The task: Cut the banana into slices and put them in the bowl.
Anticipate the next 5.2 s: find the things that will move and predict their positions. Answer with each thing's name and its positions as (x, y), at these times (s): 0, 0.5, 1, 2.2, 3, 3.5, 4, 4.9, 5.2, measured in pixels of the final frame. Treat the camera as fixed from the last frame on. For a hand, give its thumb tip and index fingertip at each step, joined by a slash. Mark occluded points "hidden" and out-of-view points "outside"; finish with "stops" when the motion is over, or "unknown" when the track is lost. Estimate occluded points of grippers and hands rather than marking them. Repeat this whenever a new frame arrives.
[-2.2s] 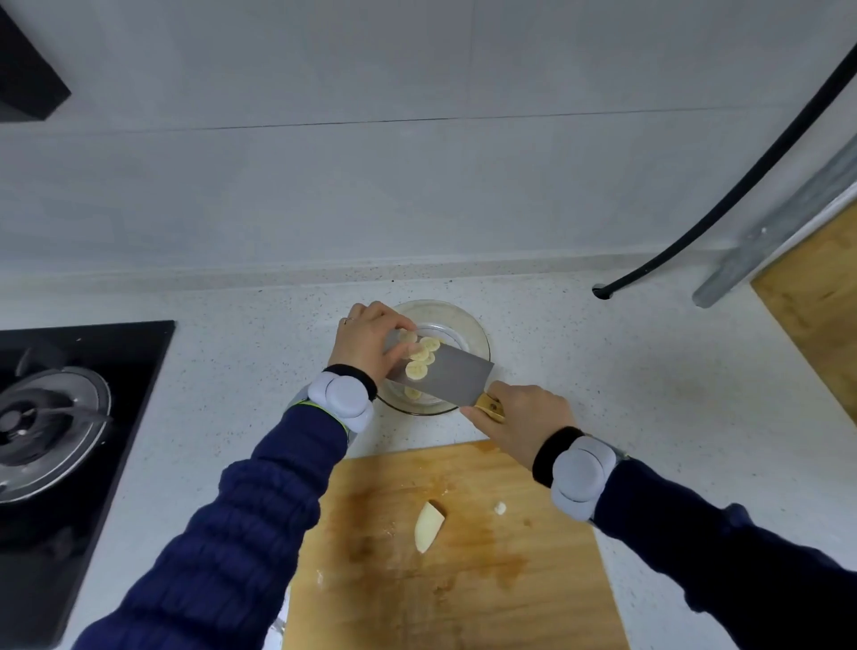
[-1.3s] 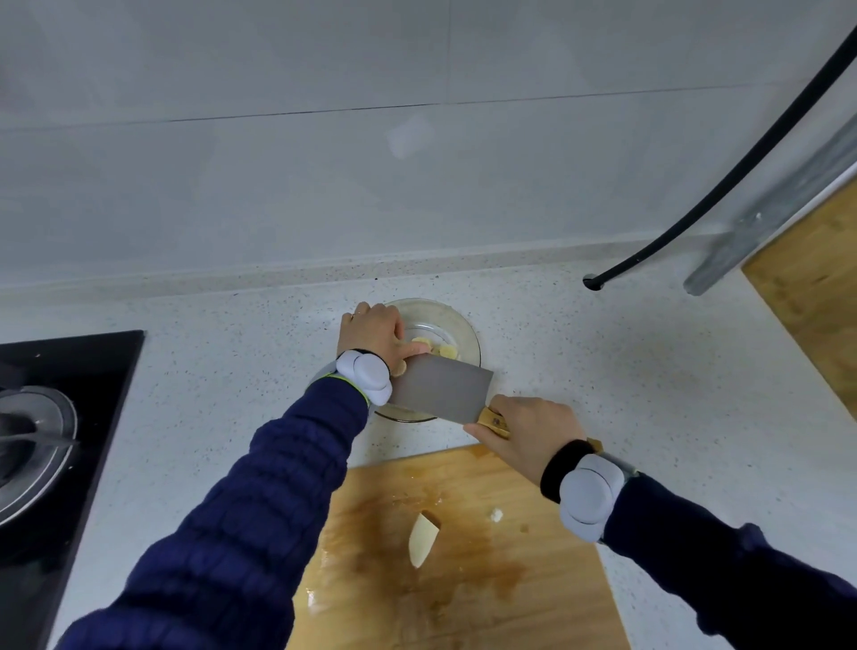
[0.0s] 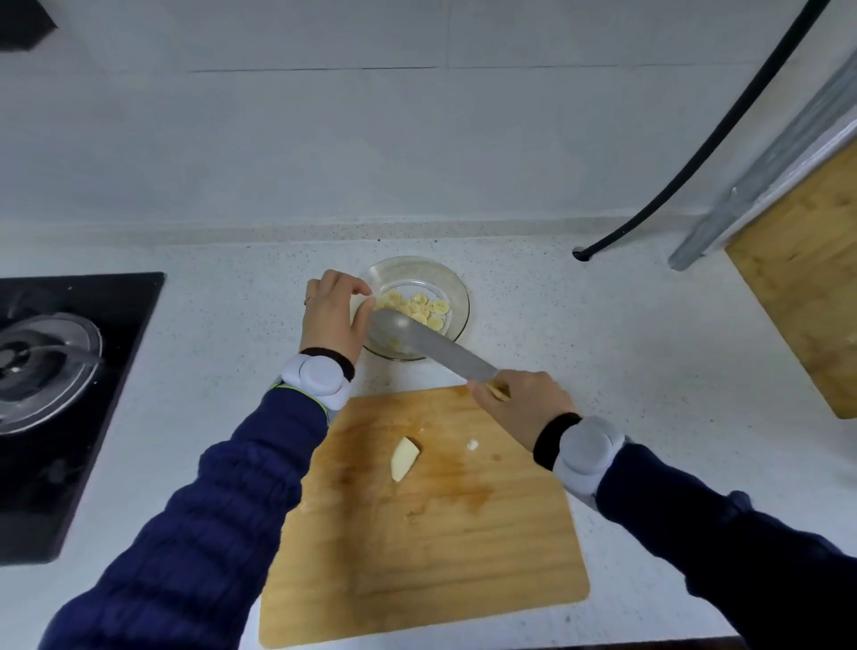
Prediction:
cleaver with wooden handle: (446, 352) (429, 424) (437, 458) (433, 462) (436, 467) (433, 460) (435, 454) (444, 474) (435, 468)
left hand: (365, 299)/(365, 296) (389, 439)/(392, 438) (410, 468)/(413, 462) (411, 464)/(415, 459) stops
right hand: (470, 380)/(507, 407) (461, 431)/(484, 487) (474, 467)/(495, 523) (465, 472)/(483, 525) (473, 485)/(493, 542) (466, 472)/(477, 525) (468, 470)/(476, 515) (483, 486)/(505, 542) (471, 478)/(493, 536)

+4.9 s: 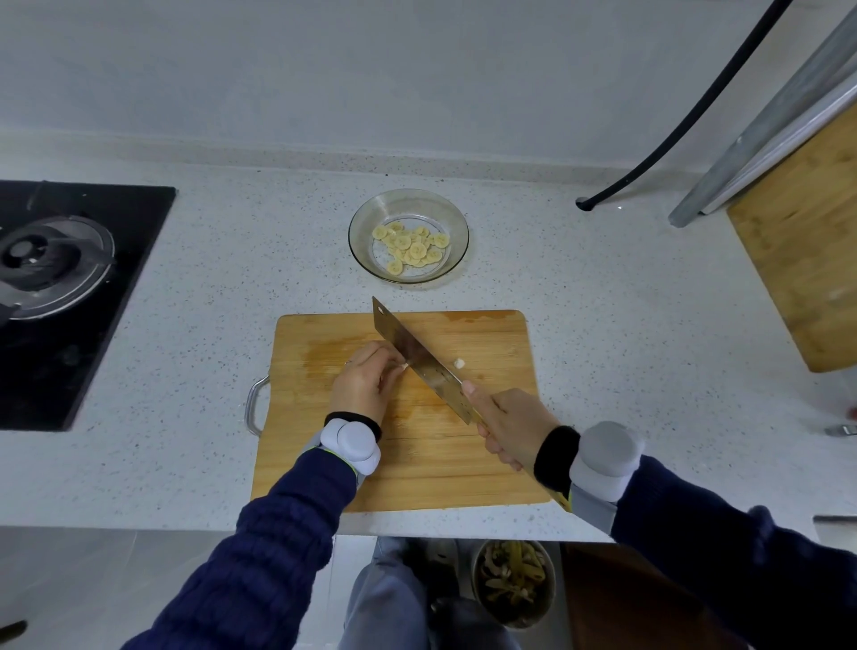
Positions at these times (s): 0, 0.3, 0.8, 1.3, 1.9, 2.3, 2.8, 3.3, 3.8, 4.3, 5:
cleaver with wooden handle: (428, 366) (421, 363) (418, 343) (399, 338) (394, 341) (400, 337) (402, 345) (402, 345) (396, 346) (408, 343) (409, 360)
right hand: (463, 378)/(478, 427) (453, 375)/(468, 426) (448, 356)/(455, 403) (428, 352)/(440, 400) (421, 351)/(435, 399) (426, 349)/(436, 397) (430, 359)/(441, 408) (431, 359)/(444, 409) (423, 357)/(437, 411) (433, 359)/(444, 409) (439, 374)/(452, 426)

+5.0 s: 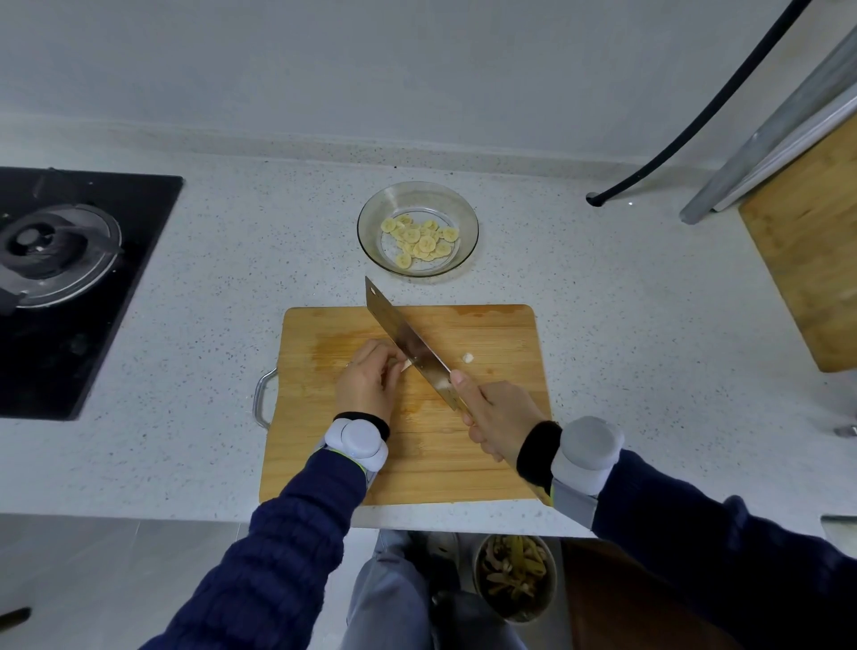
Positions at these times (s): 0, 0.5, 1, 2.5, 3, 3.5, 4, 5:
cleaver with wooden handle: (420, 354) (414, 351) (420, 350) (438, 251) (436, 249) (427, 253) (426, 253) (442, 250)
left hand: (397, 363)/(403, 362) (398, 363)/(402, 361) (401, 363)/(404, 361) (416, 222)/(389, 215) (419, 200)/(399, 204) (427, 230)/(402, 218) (443, 240)/(415, 224) (387, 196)/(382, 194)
right hand: (451, 368)/(463, 420) (441, 363)/(449, 415) (450, 368)/(457, 411) (449, 272)/(470, 274) (446, 269)/(470, 276) (435, 271)/(459, 276) (435, 264)/(457, 271) (468, 278)/(497, 303)

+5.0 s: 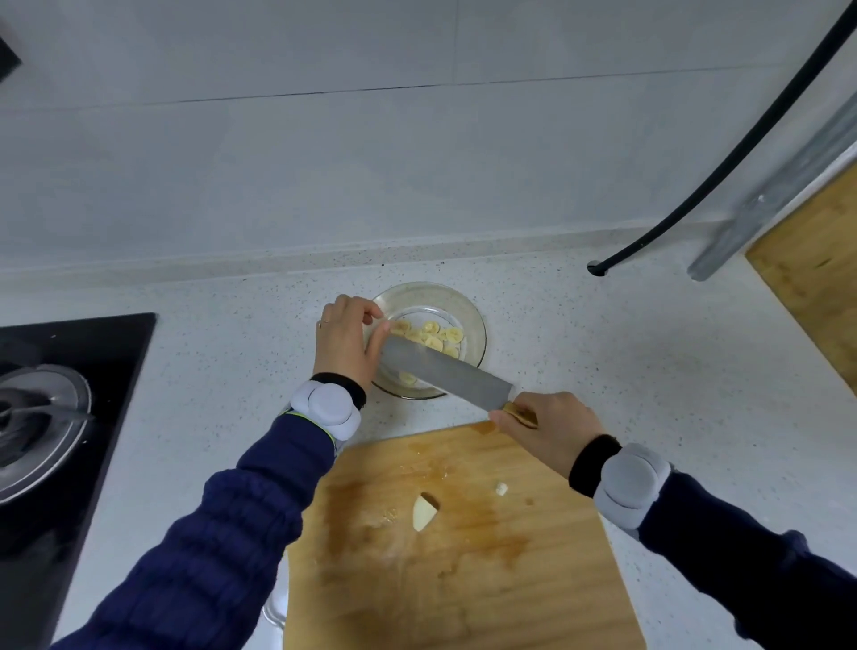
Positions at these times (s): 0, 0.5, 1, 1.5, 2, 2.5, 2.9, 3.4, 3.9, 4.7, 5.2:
cleaver with wooden handle: (455, 377) (463, 450) (454, 520) (459, 539) (463, 542) (449, 533) (452, 522) (458, 532) (457, 537) (450, 514) (451, 530)
left hand: (383, 322)/(377, 320) (412, 463)/(409, 464) (427, 534)/(429, 532) (429, 525)/(432, 520) (427, 523)/(432, 518) stops
right hand: (490, 408)/(527, 432) (503, 466)/(519, 522) (496, 547)/(501, 583) (503, 561)/(523, 617) (503, 561)/(524, 621) (487, 551)/(513, 614) (488, 538)/(505, 594) (498, 558)/(515, 615) (498, 558)/(515, 618) (487, 536)/(503, 596) (492, 559)/(504, 615)

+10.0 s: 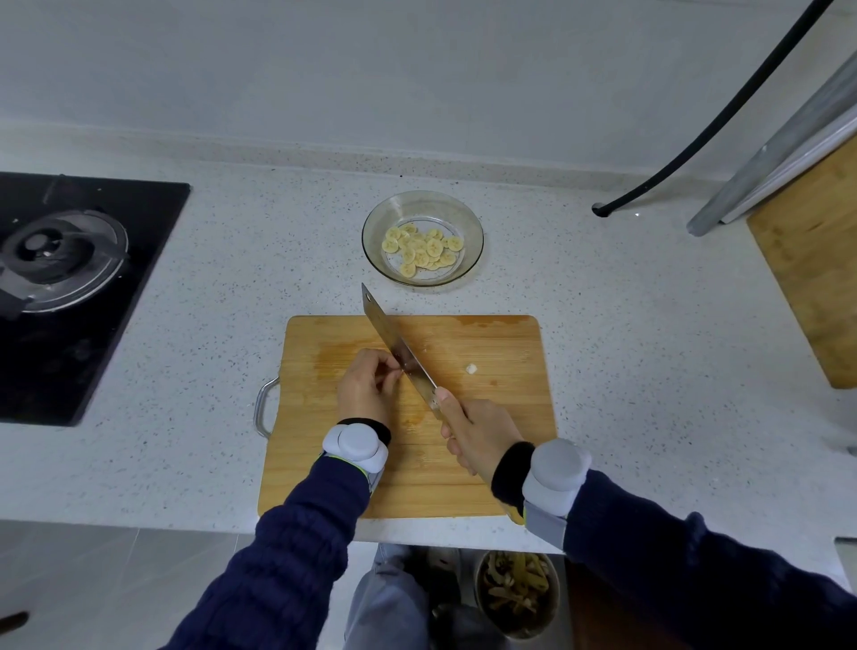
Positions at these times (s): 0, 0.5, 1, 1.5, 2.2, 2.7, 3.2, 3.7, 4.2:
cleaver with wooden handle: (407, 360) (409, 355) (412, 340) (404, 321) (421, 217) (414, 202) (413, 197) (422, 210) (437, 242)
peeled banana piece: (398, 370) (398, 367) (406, 354) hidden hidden hidden hidden hidden hidden
bunch of banana slices: hidden hidden hidden (427, 334) (441, 229) (434, 214) (435, 213) (436, 212) (437, 237)
left hand: (393, 371)/(395, 366) (394, 370)/(397, 365) (400, 364)/(396, 357) (390, 333)/(394, 327) (413, 243)/(410, 240) (404, 226)/(408, 225) (407, 238)/(415, 229) (364, 195)/(359, 185) (417, 229)/(410, 214)
right hand: (438, 384)/(442, 436) (436, 375)/(440, 424) (444, 373)/(442, 417) (441, 361)/(463, 396) (448, 257)/(484, 286) (442, 230)/(469, 270) (439, 222)/(460, 263) (441, 239)/(469, 264) (442, 258)/(470, 273)

